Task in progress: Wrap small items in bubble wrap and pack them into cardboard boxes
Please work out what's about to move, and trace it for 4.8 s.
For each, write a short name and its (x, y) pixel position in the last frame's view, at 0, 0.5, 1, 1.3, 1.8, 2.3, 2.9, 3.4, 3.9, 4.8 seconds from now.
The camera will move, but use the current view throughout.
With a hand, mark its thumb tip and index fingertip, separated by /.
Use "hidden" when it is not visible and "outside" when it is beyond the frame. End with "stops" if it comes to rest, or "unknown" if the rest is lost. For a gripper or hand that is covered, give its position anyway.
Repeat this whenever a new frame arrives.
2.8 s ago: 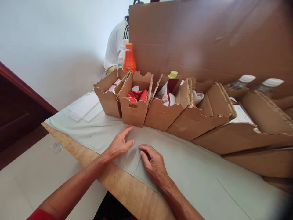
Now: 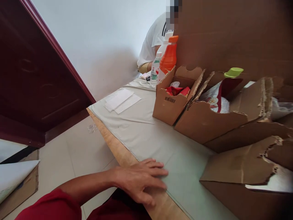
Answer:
long bubble wrap sheet: (112, 102) (107, 104) (124, 138) (180, 201) outside outside hidden outside outside (148, 84)
left hand: (155, 207)/(167, 192) (113, 106)/(112, 103) (141, 142)/(142, 145) outside outside (190, 197)/(193, 189) unknown

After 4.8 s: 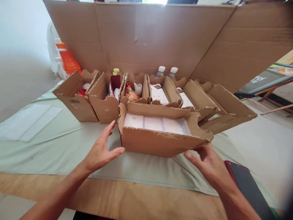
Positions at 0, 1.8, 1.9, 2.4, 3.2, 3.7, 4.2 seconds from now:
cardboard bin of tissue packs: (160, 133) outside outside (35, 105) (44, 101) stops
left hand: (122, 145)/(115, 123) (25, 204)/(20, 192) (4, 203)/outside (60, 126)/(29, 118) (68, 127)/(55, 115) (73, 130)/(66, 120) (85, 148)/(87, 141)
right hand: (183, 149)/(182, 138) (73, 148)/(77, 128) (75, 146)/(75, 130) (83, 150)/(78, 146) (84, 152)/(79, 151) (74, 170)/(73, 161) (63, 218)/(64, 213)

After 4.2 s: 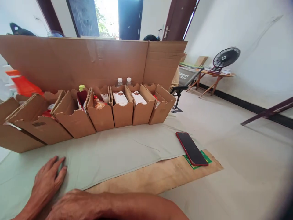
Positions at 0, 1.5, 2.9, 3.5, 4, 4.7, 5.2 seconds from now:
bubble wrap piece: hidden hidden hidden hidden (139, 93) (107, 167) (113, 169)
left hand: (63, 166)/(64, 159) (121, 139)/(123, 135) (97, 143)/(94, 138) (102, 151)/(102, 143) (96, 148)/(97, 143) (110, 156)/(110, 149) (112, 175)/(113, 169)
right hand: outside (150, 96)/(152, 93) (146, 99)/(147, 102) (142, 104)/(140, 110) (147, 86)/(149, 88) (122, 101)/(120, 103) (120, 107)/(117, 111)

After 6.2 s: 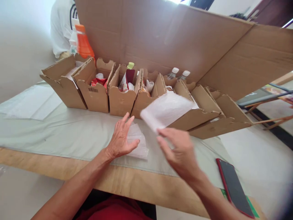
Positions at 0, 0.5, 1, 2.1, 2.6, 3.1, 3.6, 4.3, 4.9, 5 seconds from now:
wide bubble wrap piece: (166, 111) (145, 149) (145, 148) (146, 144) (145, 143) (144, 144) (145, 136) (140, 145) hidden hidden
rolled bubble wrap piece: (149, 86) (149, 86) hidden (139, 137) hidden hidden hidden hidden hidden hidden
rolled bubble wrap piece: (130, 87) (130, 87) (130, 87) (131, 84) (158, 83) (126, 132) (126, 131) hidden hidden hidden
folded bubble wrap piece: (100, 76) (100, 76) (100, 76) (100, 76) (100, 76) (100, 76) (102, 73) (149, 121) (131, 132) (129, 136)
left hand: (137, 141)/(135, 120) (141, 149)/(143, 137) (141, 149)/(143, 135) (145, 151)/(147, 137) (146, 153)/(146, 133) (145, 142)/(143, 130) (146, 143)/(143, 130) (140, 140)/(134, 120) (127, 135)/(125, 114) (119, 127)/(117, 109)
right hand: (159, 140)/(153, 135) (162, 95)/(157, 98) unknown

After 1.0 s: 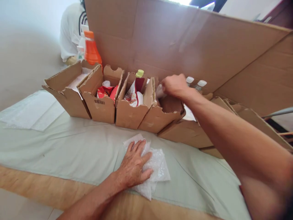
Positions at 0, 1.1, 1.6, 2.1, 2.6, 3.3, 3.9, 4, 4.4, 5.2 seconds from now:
long bubble wrap sheet: (79, 81) (79, 81) (79, 81) (79, 81) (79, 81) (79, 81) (79, 81) (79, 81) (77, 79) (101, 158)
wide bubble wrap piece: (154, 169) (156, 165) (156, 168) (155, 168) (155, 155) (152, 173) hidden hidden hidden hidden
rolled bubble wrap piece: (140, 98) (140, 94) (183, 104) (133, 150) (133, 146) hidden hidden hidden hidden hidden
folded bubble wrap piece: (106, 84) (106, 84) (106, 84) (106, 84) (108, 80) (162, 141) (139, 152) (137, 154) (136, 149) (136, 151)
left hand: (150, 171)/(151, 153) (155, 175)/(156, 156) (158, 180)/(157, 156) (157, 165)/(152, 149) (156, 165)/(152, 147) (151, 163)/(144, 140) (135, 157)/(133, 130) (126, 148)/(125, 126) (79, 75)/(82, 75) (97, 158)/(100, 155)

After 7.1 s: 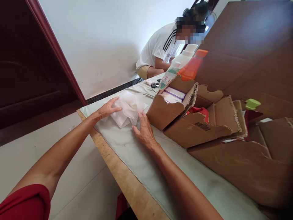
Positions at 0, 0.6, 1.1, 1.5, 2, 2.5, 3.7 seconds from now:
left hand: (121, 108)/(119, 96) (117, 105)/(116, 101) (172, 199)/(188, 182) outside outside outside outside
right hand: (133, 127)/(137, 111) (143, 141)/(143, 126) outside outside unknown

